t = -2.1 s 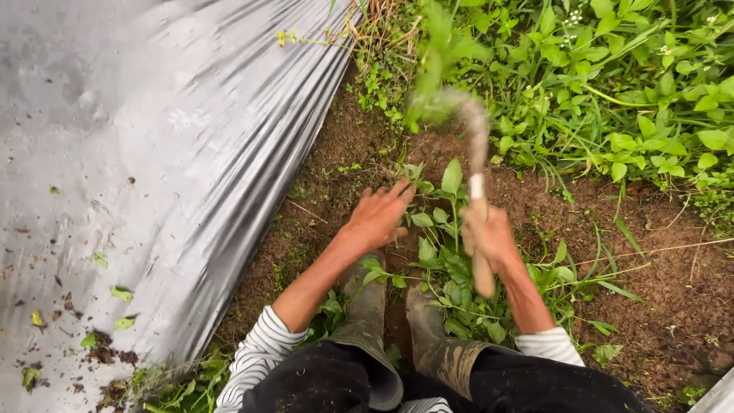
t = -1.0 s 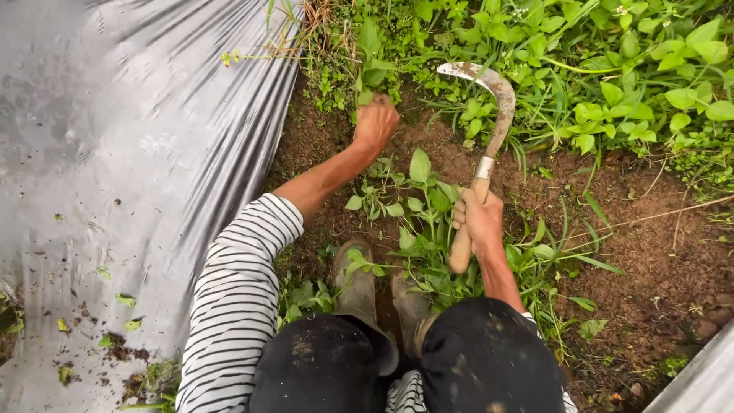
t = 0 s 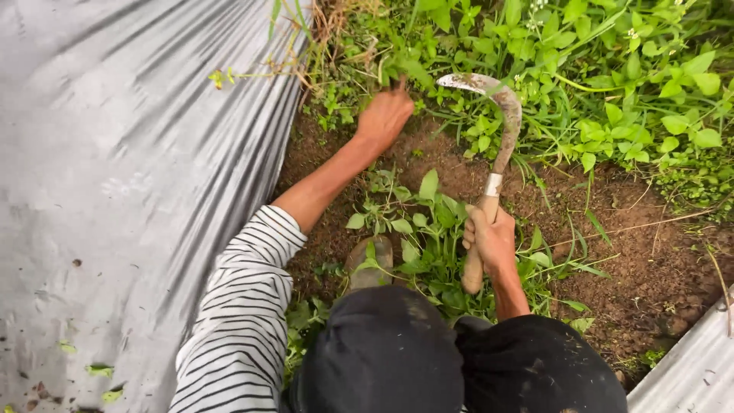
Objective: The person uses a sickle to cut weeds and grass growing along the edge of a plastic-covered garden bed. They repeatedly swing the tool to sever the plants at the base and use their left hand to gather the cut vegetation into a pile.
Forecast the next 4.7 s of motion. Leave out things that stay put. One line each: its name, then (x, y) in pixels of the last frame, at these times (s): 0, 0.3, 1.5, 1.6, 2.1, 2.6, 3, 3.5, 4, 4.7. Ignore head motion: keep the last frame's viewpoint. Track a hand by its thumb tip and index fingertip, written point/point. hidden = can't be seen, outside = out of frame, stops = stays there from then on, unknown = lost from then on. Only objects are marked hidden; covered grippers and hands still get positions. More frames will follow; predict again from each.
sickle with wooden handle: (498, 172) (483, 169) (481, 135) (441, 137) (467, 130) (430, 146) (444, 147) (447, 116) (426, 158) (434, 156)
clump of dry grass: (333, 28) (333, 28) (333, 28) (333, 28) (333, 28) (356, 20) (368, 29) (377, 57) (384, 89) (397, 135)
leafy weed sprig: (406, 67) (400, 97) (382, 165) stops
left hand: (395, 101)/(401, 87) (399, 150)/(395, 158) (380, 205)/(381, 190) (379, 211)/(378, 198) (369, 219)/(370, 205) (369, 217)/(369, 202) (364, 213)/(365, 200) stops
right hand: (471, 207)/(472, 214) (476, 199)/(457, 209) (432, 192)/(433, 195) (425, 195)/(427, 197) (423, 190)/(426, 198) (413, 197)/(415, 200) (420, 201)/(427, 205) (418, 179)/(432, 185) (414, 207)/(421, 205) (424, 213)/(429, 215)

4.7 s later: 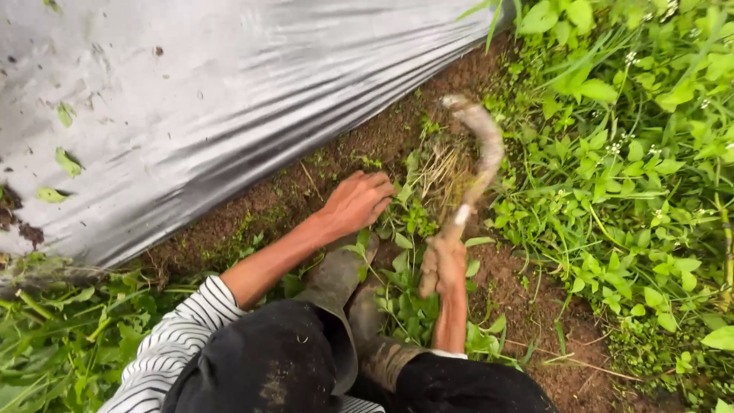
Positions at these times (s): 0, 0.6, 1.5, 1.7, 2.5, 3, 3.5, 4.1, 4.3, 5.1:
sickle with wooden handle: (470, 200) (470, 213) (457, 212) (489, 197) (489, 225) (525, 240) (516, 221) (512, 180) (482, 214) (512, 201)
clump of dry grass: (443, 170) (448, 184) (448, 184) (448, 184) (448, 184) (448, 184) (448, 184) (448, 184) (428, 219) (453, 212)
left hand: (388, 204)/(391, 200) (395, 195)/(395, 192) (411, 187)/(413, 180) (410, 176)/(415, 171) (428, 166)/(439, 159) (464, 153)/(488, 147) (447, 151)/(452, 153) (444, 156)/(458, 159) (429, 185)/(438, 188) (411, 182)/(436, 169)
right hand: (430, 239)/(434, 244) (433, 243)/(434, 249) (434, 244)/(433, 250) (440, 230)/(441, 234) (458, 253)/(457, 255) (475, 264)/(472, 267) (472, 250)/(474, 254) (462, 214)/(459, 220) (452, 247)/(449, 247) (468, 236)/(467, 239)

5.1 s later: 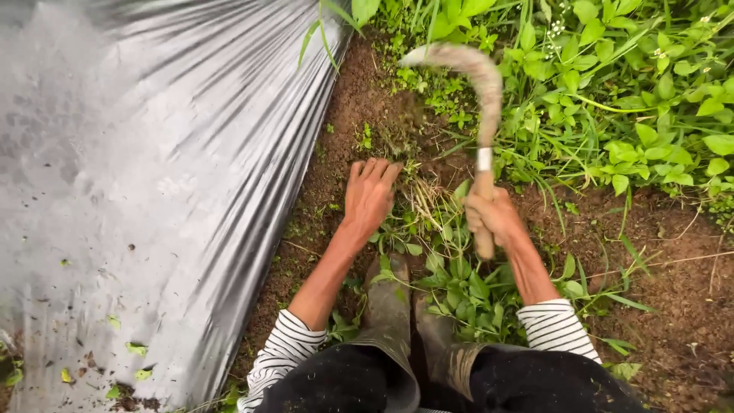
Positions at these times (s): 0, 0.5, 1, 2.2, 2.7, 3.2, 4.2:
sickle with wooden handle: (484, 146) (511, 178) (492, 162) (483, 186) (506, 169) (484, 191) (479, 208)
left hand: (388, 188)/(397, 166) (397, 153)/(405, 143) (386, 208)/(388, 200) (392, 197)/(396, 187) (393, 190)/(400, 182) (367, 156)/(367, 122) (413, 201)/(405, 158)
right hand: (464, 205)/(466, 208) (491, 212)/(486, 231) (487, 186)/(461, 210) (486, 207)/(471, 234) (501, 200)/(481, 223) (490, 207)/(476, 237) (487, 229)/(480, 256)

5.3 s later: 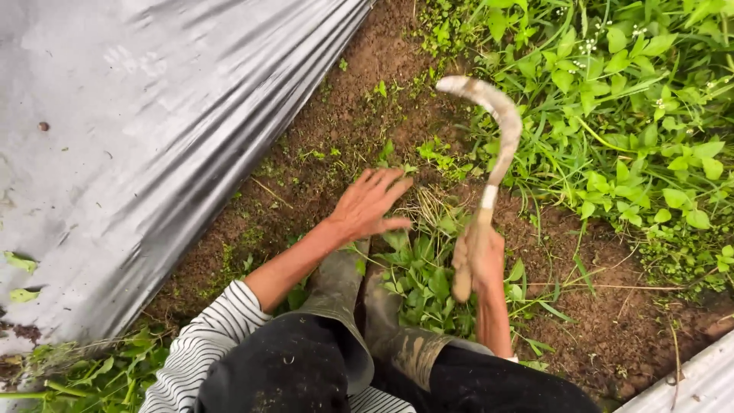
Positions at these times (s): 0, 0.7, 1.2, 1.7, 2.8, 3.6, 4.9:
sickle with wooden handle: (493, 184) (512, 116) (455, 105) (439, 122) (438, 88) (444, 81) (434, 115)
left hand: (407, 221)/(409, 177) (390, 181)/(396, 164) (361, 150)/(368, 143) (337, 135)/(348, 123) (338, 131)/(347, 115) (342, 130)/(347, 119) (336, 136)/(344, 119)
right hand: (485, 214)/(461, 240) (495, 143)/(467, 161) (449, 133)/(417, 150) (426, 144)/(395, 163) (430, 119)/(396, 140) (432, 105)/(399, 132) (431, 144)/(403, 170)

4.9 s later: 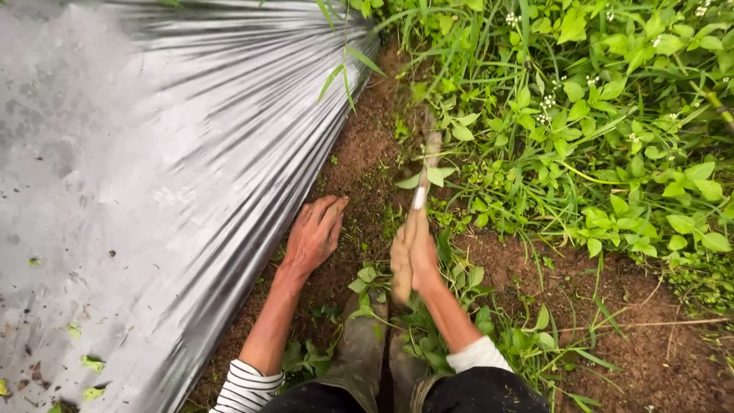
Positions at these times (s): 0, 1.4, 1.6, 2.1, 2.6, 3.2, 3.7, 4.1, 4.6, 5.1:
sickle with wooden handle: (422, 186) (410, 192) (407, 187) (409, 225) (485, 229) (526, 224) (482, 222) (527, 159) (525, 218) (539, 216)
left hand: (340, 216)/(345, 201) (332, 220)/(341, 211) (332, 222)/(340, 212) (334, 217)/(340, 207) (379, 176)/(374, 155) (418, 198)/(425, 189) (425, 215)/(428, 198) (434, 180)/(450, 157) (430, 129)/(456, 96) (442, 106)/(441, 102)
right hand: (424, 210)/(402, 237) (406, 211)/(380, 228) (408, 205)/(381, 223) (409, 251)/(388, 274) (463, 264)/(460, 272) (498, 250)/(487, 272) (476, 246)/(469, 262) (504, 193)/(492, 203) (501, 251)/(497, 263) (512, 248)/(508, 260)

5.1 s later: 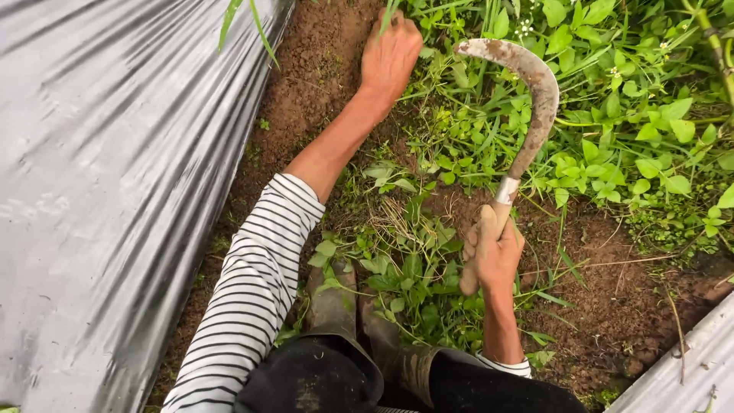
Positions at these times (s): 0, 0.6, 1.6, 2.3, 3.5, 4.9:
sickle with wooden handle: (513, 177) (475, 177) (472, 159) (477, 278) (644, 354) (636, 319)
pile of cut leafy weeds: (417, 273) (417, 273) (417, 273) (427, 284) (467, 297) (467, 297)
left hand: (398, 36)/(397, 31) (385, 184)/(383, 175) (386, 132)/(400, 121) (384, 250)/(390, 203) (462, 283)/(481, 265) (528, 246)/(537, 245)
right hand: (484, 214)/(479, 227) (464, 207)/(453, 236) (458, 198)/(451, 220) (478, 310)/(482, 335) (594, 354)/(579, 362) (590, 315)/(578, 318)

